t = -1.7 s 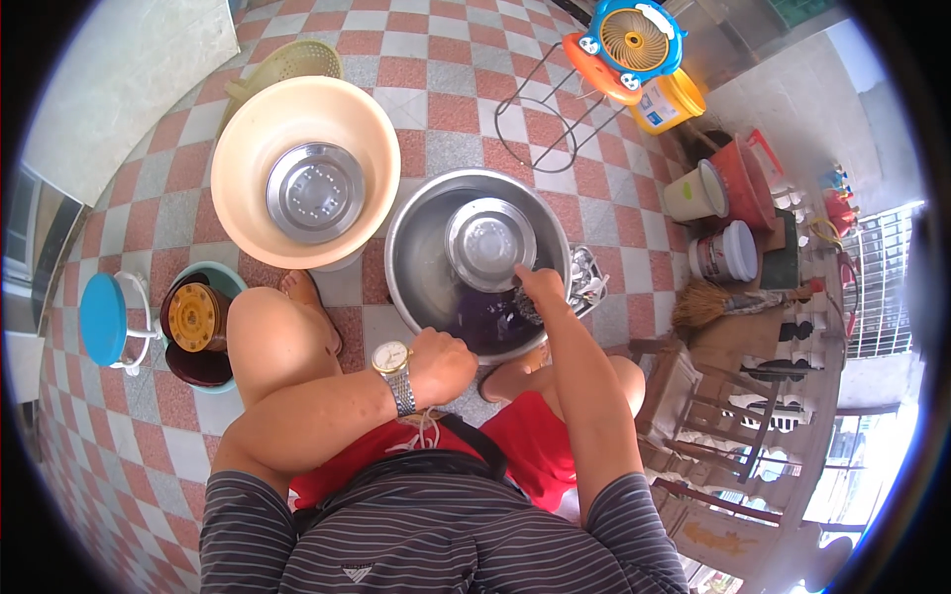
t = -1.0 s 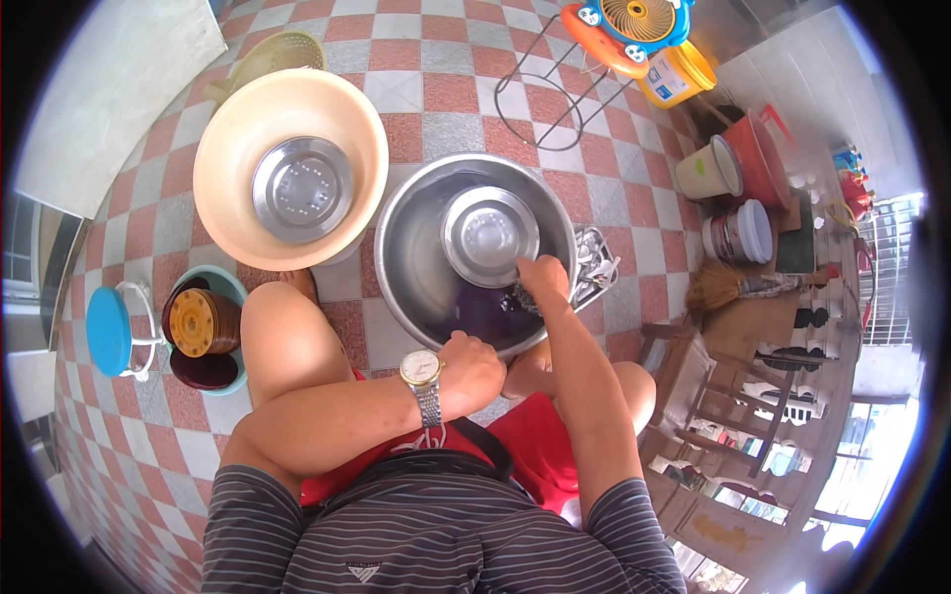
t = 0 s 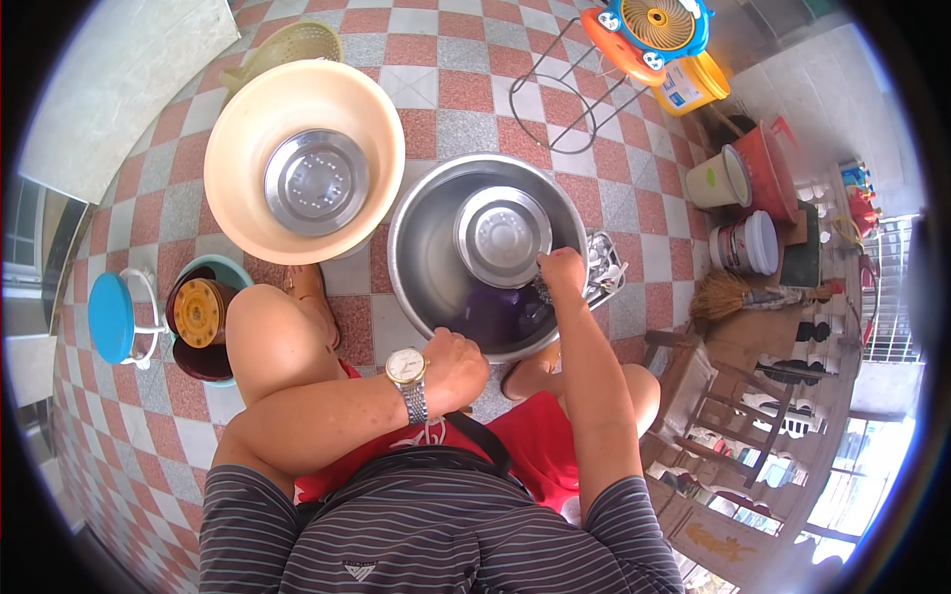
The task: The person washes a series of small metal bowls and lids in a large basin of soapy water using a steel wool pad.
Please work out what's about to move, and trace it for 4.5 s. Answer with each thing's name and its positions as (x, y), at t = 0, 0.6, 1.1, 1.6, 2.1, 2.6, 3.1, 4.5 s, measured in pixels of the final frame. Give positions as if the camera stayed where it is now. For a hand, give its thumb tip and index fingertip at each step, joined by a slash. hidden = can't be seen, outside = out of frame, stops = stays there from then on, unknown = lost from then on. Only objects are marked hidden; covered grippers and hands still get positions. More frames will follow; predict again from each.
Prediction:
small shallow steel bowl: (504, 236) (501, 237) (505, 234) (486, 235) (496, 227) (450, 214) (437, 220) (469, 282)
steel wool pad: (542, 288) (544, 289) (554, 284) (535, 289) (540, 295) (492, 307) (456, 307) (477, 244)
left hand: (464, 378)/(462, 372) (462, 374)/(459, 370) (464, 369)/(459, 367) (456, 360)/(453, 361) (469, 288)/(444, 290) (439, 242)/(442, 227) (423, 248)/(423, 215) (443, 297)/(453, 251)
right hand: (543, 258)/(549, 259) (539, 258)/(541, 264) (552, 254)/(550, 254) (533, 245)/(535, 250) (547, 256)/(542, 261) (495, 261)/(486, 269) (446, 318)/(457, 297) (471, 251)/(483, 234)

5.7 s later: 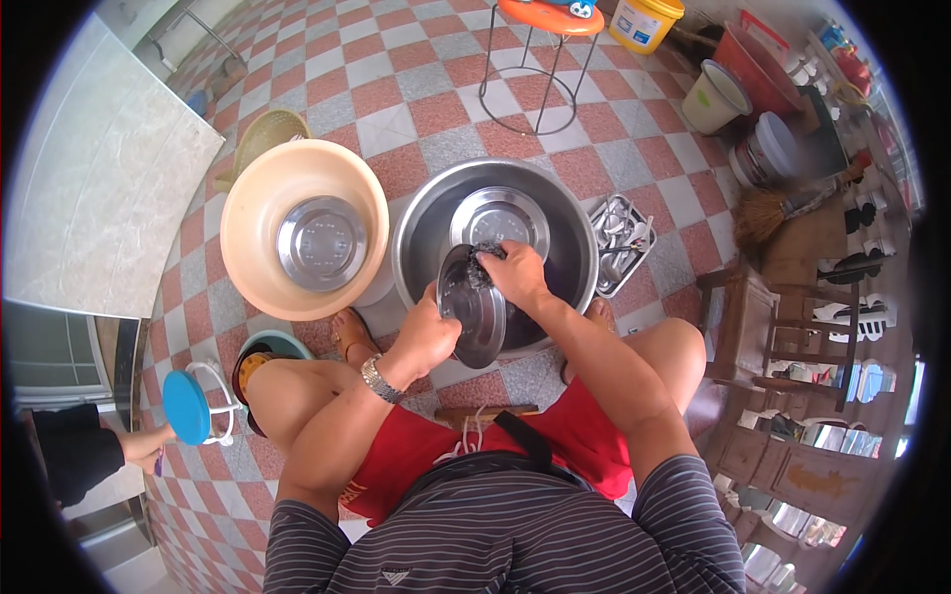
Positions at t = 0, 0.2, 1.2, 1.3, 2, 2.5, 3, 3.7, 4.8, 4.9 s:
small shallow steel bowl: (471, 306) (472, 302) (441, 283) (423, 270) (449, 277) (479, 304) (462, 284) (470, 289) (449, 271) (461, 286)
steel wool pad: (480, 267) (466, 256) (476, 290) (472, 310) (490, 251) (489, 246) (449, 270) (464, 258) (456, 304) (472, 275)
left hand: (453, 321)/(459, 283) (450, 318)/(453, 280) (427, 305)/(417, 263) (414, 294)/(403, 251) (430, 298)/(434, 268) (461, 322)/(469, 281) (445, 311)/(449, 269) (458, 294)/(453, 266) (421, 267)/(436, 264) (439, 272)/(444, 260)
right hand: (479, 255)/(490, 259) (465, 252)/(476, 250) (471, 297)/(483, 287) (472, 317)/(479, 302) (487, 243)/(504, 229) (481, 243)/(493, 235) (447, 267)/(456, 250) (460, 262)/(469, 235) (464, 313)/(450, 292) (476, 284)/(470, 264)

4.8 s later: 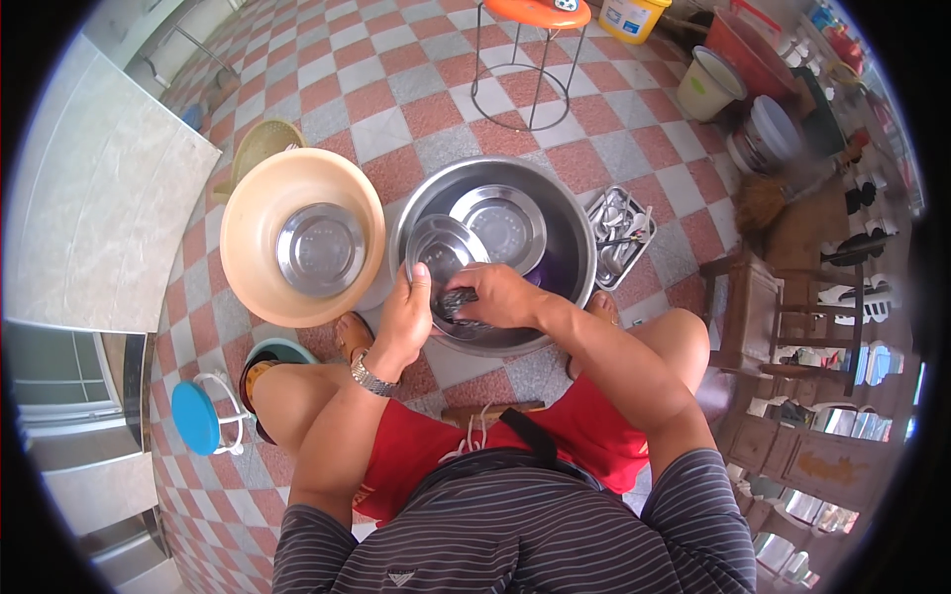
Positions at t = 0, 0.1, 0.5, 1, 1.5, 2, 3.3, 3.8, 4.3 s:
small shallow steel bowl: (447, 270) (460, 285) (473, 295) (468, 287) (481, 293) (473, 279) (468, 274) (470, 263) (466, 284)
steel wool pad: (456, 303) (471, 273) (466, 257) (454, 262) (434, 267) (443, 262) (487, 237) (498, 228) (479, 232)
left hand: (418, 268)/(434, 264) (436, 272)/(442, 259) (447, 280)/(439, 254) (453, 286)/(435, 253) (448, 317)/(455, 269) (446, 308)/(444, 255) (442, 309)/(439, 252) (451, 306)/(441, 263) (426, 302)/(441, 268)
right hand: (464, 312)/(450, 292) (476, 283)/(468, 262) (467, 278)/(463, 251) (443, 270)/(450, 245) (428, 274)/(433, 239) (435, 273)/(444, 241) (483, 220)/(504, 203) (483, 214)/(491, 204) (463, 235)/(471, 204)

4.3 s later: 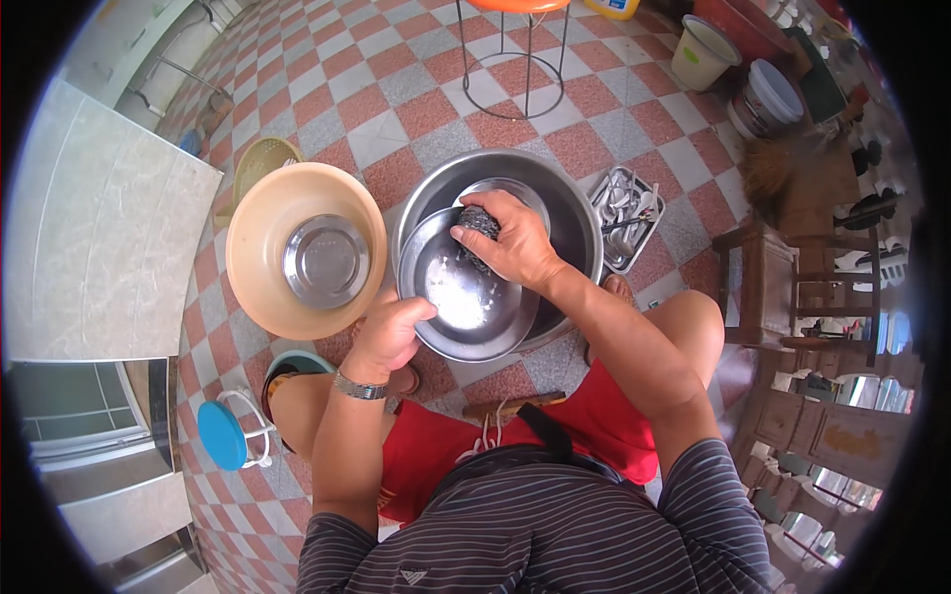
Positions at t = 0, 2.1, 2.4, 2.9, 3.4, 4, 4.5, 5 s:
small shallow steel bowl: (468, 284) (474, 283) (465, 271) (456, 247) (458, 270) (475, 281) (477, 285) (465, 279)
steel wool pad: (477, 230) (473, 231) (479, 234) (492, 225) (475, 232) (467, 225) (467, 229) (448, 264)
left hand: (430, 305)/(442, 270) (449, 316)/(457, 274) (443, 310)/(448, 266) (432, 285)/(427, 244) (432, 308)/(440, 266) (454, 320)/(464, 278) (451, 325)/(460, 279) (445, 315)/(444, 269)
right hand: (461, 235)/(465, 203) (452, 247)/(471, 223) (467, 235)/(488, 216) (474, 220)/(492, 206) (462, 236)/(479, 213) (451, 233)/(472, 208) (451, 232)/(469, 209) (436, 262)/(448, 241)

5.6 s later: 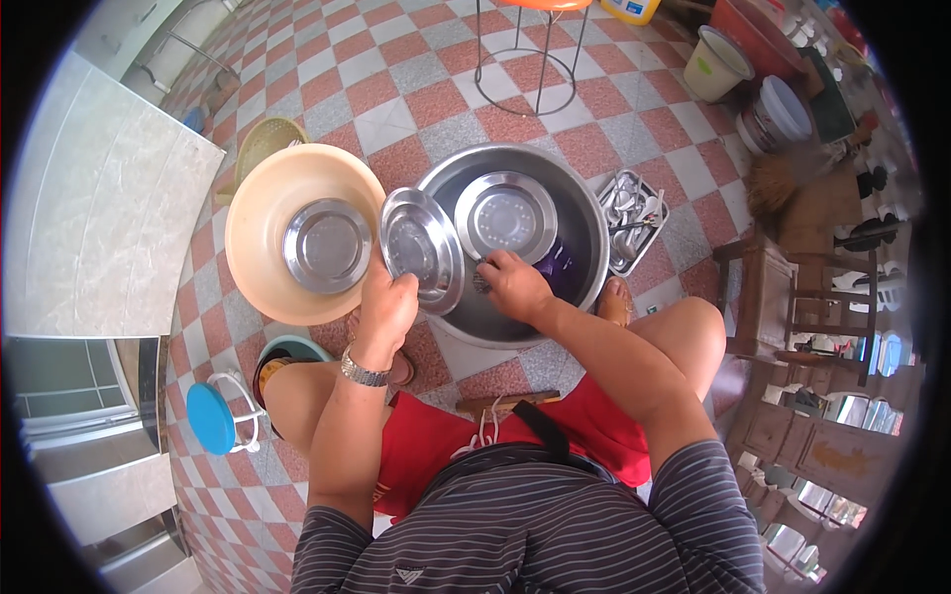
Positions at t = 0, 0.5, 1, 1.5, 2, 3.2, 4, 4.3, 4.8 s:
small shallow steel bowl: (421, 251) (426, 258) (478, 276) (483, 273) (465, 267) (471, 271) (481, 282) (481, 274) (474, 269)
steel wool pad: (484, 278) (500, 300) (452, 243) (495, 214) (492, 229) (479, 226) (460, 239) (445, 255) (477, 231)
left hand: (407, 281)/(403, 240) (409, 286)/(405, 245) (458, 298)/(459, 257) (463, 299)/(467, 255) (445, 296)/(445, 240) (449, 299)/(455, 258) (456, 310)/(459, 259) (456, 309)/(459, 262) (455, 305)/(454, 252)
right hand: (488, 292)/(483, 277) (503, 305)/(502, 296) (450, 244)/(455, 212) (481, 216)/(491, 192) (490, 225)/(506, 211) (471, 231)/(483, 205) (445, 243)/(458, 220) (431, 258)/(446, 227) (465, 232)/(479, 212)

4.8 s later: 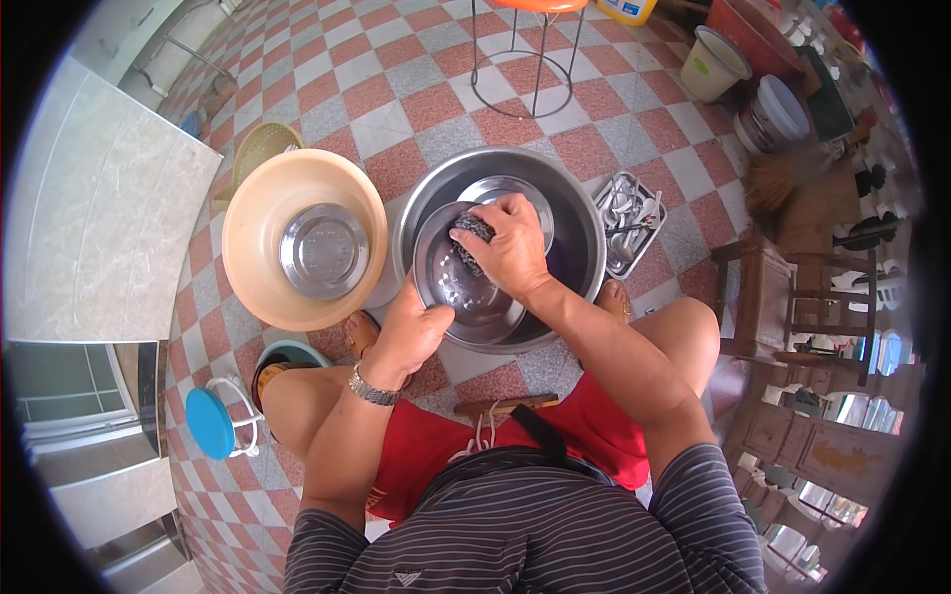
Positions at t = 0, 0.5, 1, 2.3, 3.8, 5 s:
small shallow steel bowl: (468, 275) (446, 256) (457, 273) (431, 235) (475, 287) (440, 227)
steel wool pad: (471, 236) (479, 269) (471, 258) (450, 268) (485, 222) (515, 269)
left hand: (450, 311)/(449, 258) (431, 294)/(427, 249) (438, 307)/(439, 257) (410, 264)/(403, 229) (437, 305)/(444, 265) (369, 258)/(385, 221)
right hand: (460, 238)/(473, 217) (476, 284)/(473, 257) (465, 266)/(463, 244) (444, 273)/(451, 248) (486, 233)/(484, 205) (507, 219)/(482, 210)

